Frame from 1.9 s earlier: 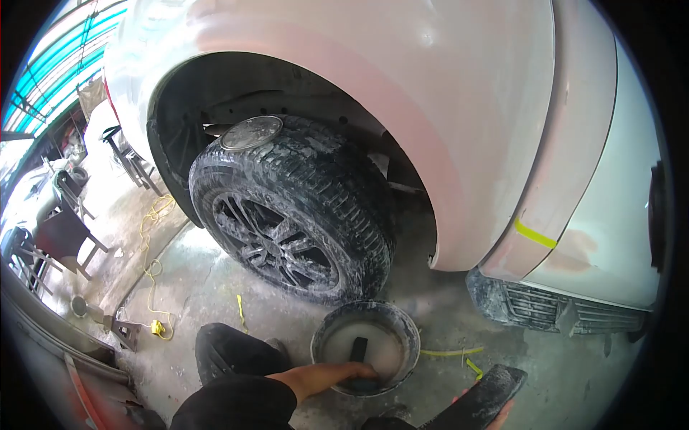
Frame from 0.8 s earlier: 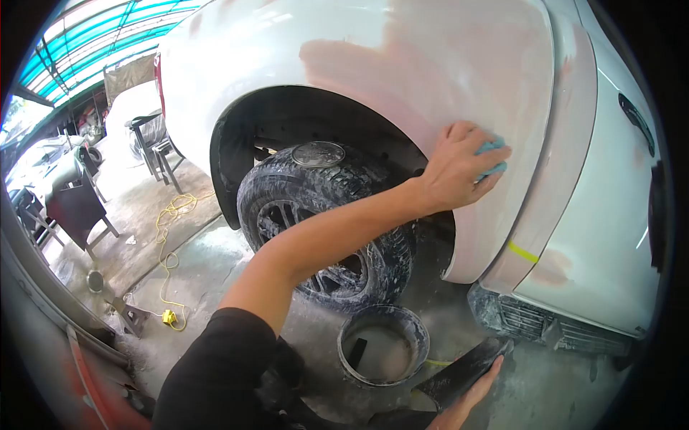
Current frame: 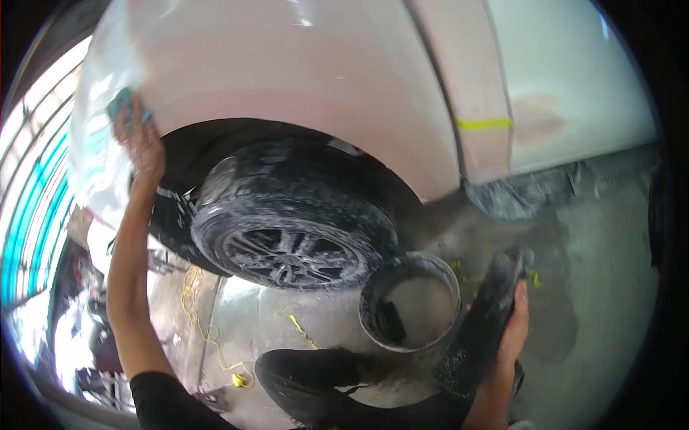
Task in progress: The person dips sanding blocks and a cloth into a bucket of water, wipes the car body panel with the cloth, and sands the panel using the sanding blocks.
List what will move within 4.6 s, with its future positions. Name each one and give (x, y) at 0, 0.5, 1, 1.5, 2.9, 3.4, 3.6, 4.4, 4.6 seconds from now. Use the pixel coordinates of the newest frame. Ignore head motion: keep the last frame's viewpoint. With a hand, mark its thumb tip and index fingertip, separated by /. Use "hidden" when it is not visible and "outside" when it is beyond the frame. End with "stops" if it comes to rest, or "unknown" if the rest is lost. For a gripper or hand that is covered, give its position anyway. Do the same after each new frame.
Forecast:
blue cloth: (127, 107) (310, 92) (439, 175) (453, 188) (430, 174) (135, 125) (125, 170) (261, 163) (262, 165)
long sanding block with sandpaper: (484, 320) (471, 315) (500, 320) (509, 326) (494, 329) (488, 330) (481, 330) (425, 318) (419, 323)
left hand: (148, 116)/(138, 94) (312, 131)/(348, 109) (429, 204)/(448, 190) (429, 214)/(437, 203) (401, 193)/(424, 183) (152, 151)/(136, 127) (145, 179)/(131, 165) (261, 171)/(258, 159) (261, 172)/(258, 159)
right hand: (525, 284)/(503, 278) (507, 281)/(488, 279) (531, 286)/(515, 279) (544, 291)/(527, 282) (537, 290)/(513, 285) (527, 290)/(507, 290) (515, 288)/(497, 286) (421, 299)/(423, 302) (411, 309)/(420, 310)

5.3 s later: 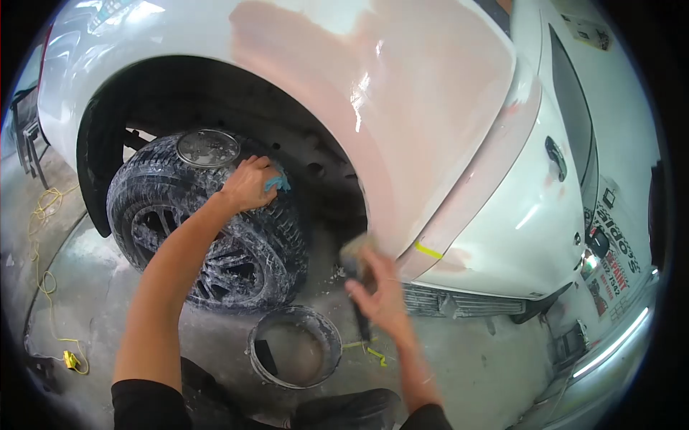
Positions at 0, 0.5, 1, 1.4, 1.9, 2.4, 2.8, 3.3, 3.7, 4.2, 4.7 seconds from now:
blue cloth: (277, 181) (273, 177) (270, 175) (266, 173) (268, 173) (265, 171) (266, 171) (256, 167) (256, 164) (265, 171) (262, 169)
long sanding block with sandpaper: (358, 274) (412, 157) (422, 159) (421, 161) (421, 161) (414, 157) (412, 156) (414, 161) (428, 167) (429, 182) (431, 170)
left hand: (270, 189)/(275, 177) (262, 182)/(265, 166) (254, 171)/(259, 158) (250, 167)/(256, 156) (254, 170)/(258, 158) (250, 168)/(257, 156) (246, 167)/(253, 153) (240, 163)/(242, 147) (247, 163)/(250, 149) (255, 168)/(258, 156) (251, 164)/(252, 151)
right hand: (348, 285)/(365, 250) (389, 181)/(398, 147) (389, 163)/(396, 133) (386, 164)/(394, 135) (387, 164)/(394, 135) (378, 158)/(380, 135) (368, 153)/(369, 134) (374, 153)/(375, 131) (386, 152)/(390, 129) (400, 158)/(408, 132) (381, 151)/(385, 125)

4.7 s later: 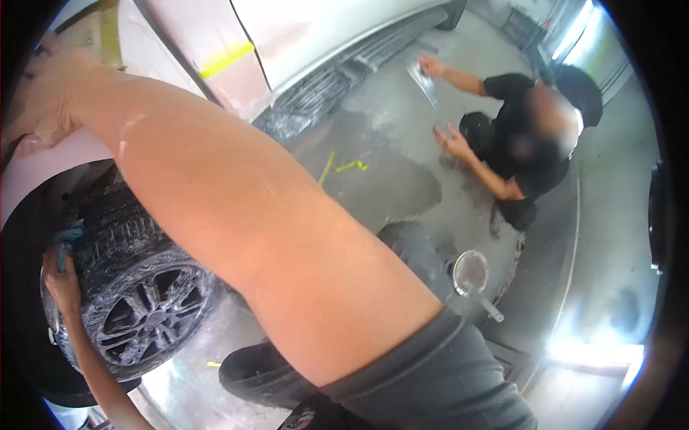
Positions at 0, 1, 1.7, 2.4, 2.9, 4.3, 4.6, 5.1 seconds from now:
blue cloth: (68, 238) (64, 237) (62, 242) (58, 250) (58, 254) (59, 252) (61, 243) (64, 241)
long sanding block with sandpaper: (84, 41) (92, 53) (291, 271) (238, 266) hidden hidden (63, 91) (75, 84)

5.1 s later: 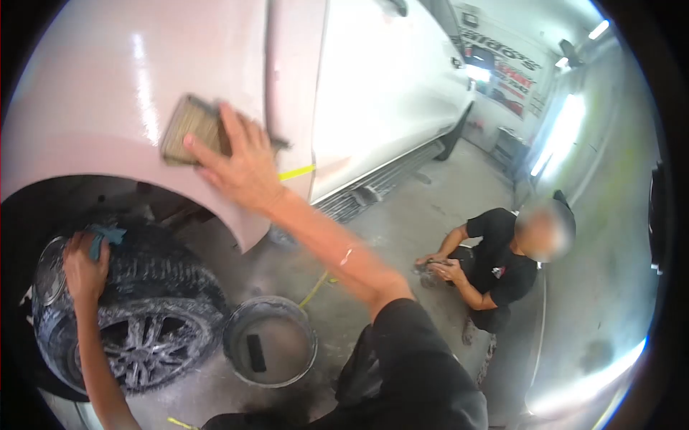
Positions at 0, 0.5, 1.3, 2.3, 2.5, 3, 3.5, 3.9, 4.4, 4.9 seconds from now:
long sanding block with sandpaper: (219, 134) (220, 135) (54, 101) (95, 76) (154, 108) (143, 90) (151, 100) (185, 135) (183, 128) (174, 126)
right hand: (205, 170)/(184, 142) (218, 162)/(191, 142) (59, 124)/(21, 122) (101, 100)/(60, 93) (162, 131)/(122, 116) (154, 122)/(110, 97) (151, 135)/(118, 106) (182, 162)/(154, 131) (182, 154)/(152, 127) (178, 143)/(138, 131)

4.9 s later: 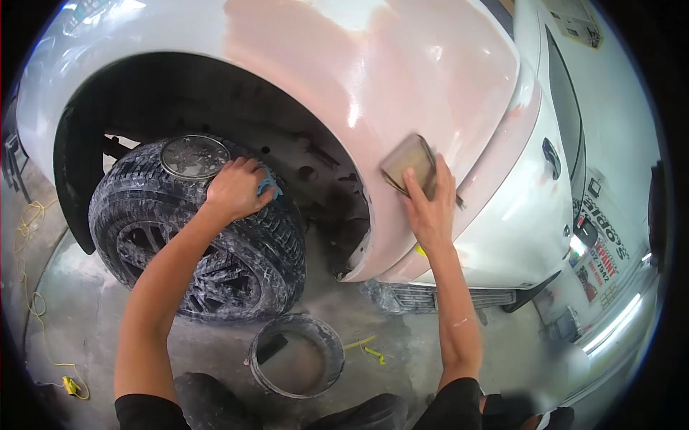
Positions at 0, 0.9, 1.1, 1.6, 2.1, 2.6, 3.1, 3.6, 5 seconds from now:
long sanding block with sandpaper: (420, 176) (368, 66) (397, 118) (411, 134) (416, 181) (420, 192) (417, 204) (421, 201) (410, 121)
right hand: (406, 185)/(401, 159) (348, 86)/(328, 47) (387, 145)/(371, 110) (397, 150)/(385, 117) (402, 199)/(398, 174) (401, 205)/(406, 181) (401, 210)/(403, 189) (405, 214)/(406, 190) (395, 137)/(383, 109)

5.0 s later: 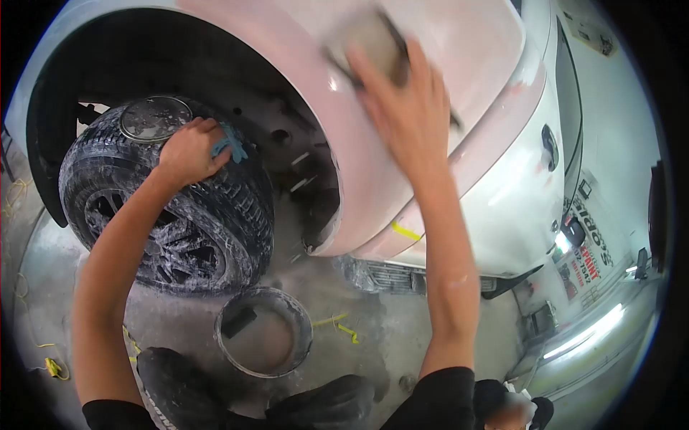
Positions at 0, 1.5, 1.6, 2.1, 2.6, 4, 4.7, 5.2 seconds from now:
long sanding block with sandpaper: (388, 73) (334, 1) (369, 60) (365, 52) (377, 56) (417, 6) (406, 79) (394, 52)
right hand: (369, 92)/(353, 56) (307, 18)/outside (359, 89)/(332, 47) (355, 85)/(329, 43) (361, 83)/(339, 50) (373, 13)/outside (385, 103)/(377, 65) (371, 80)/(362, 32)

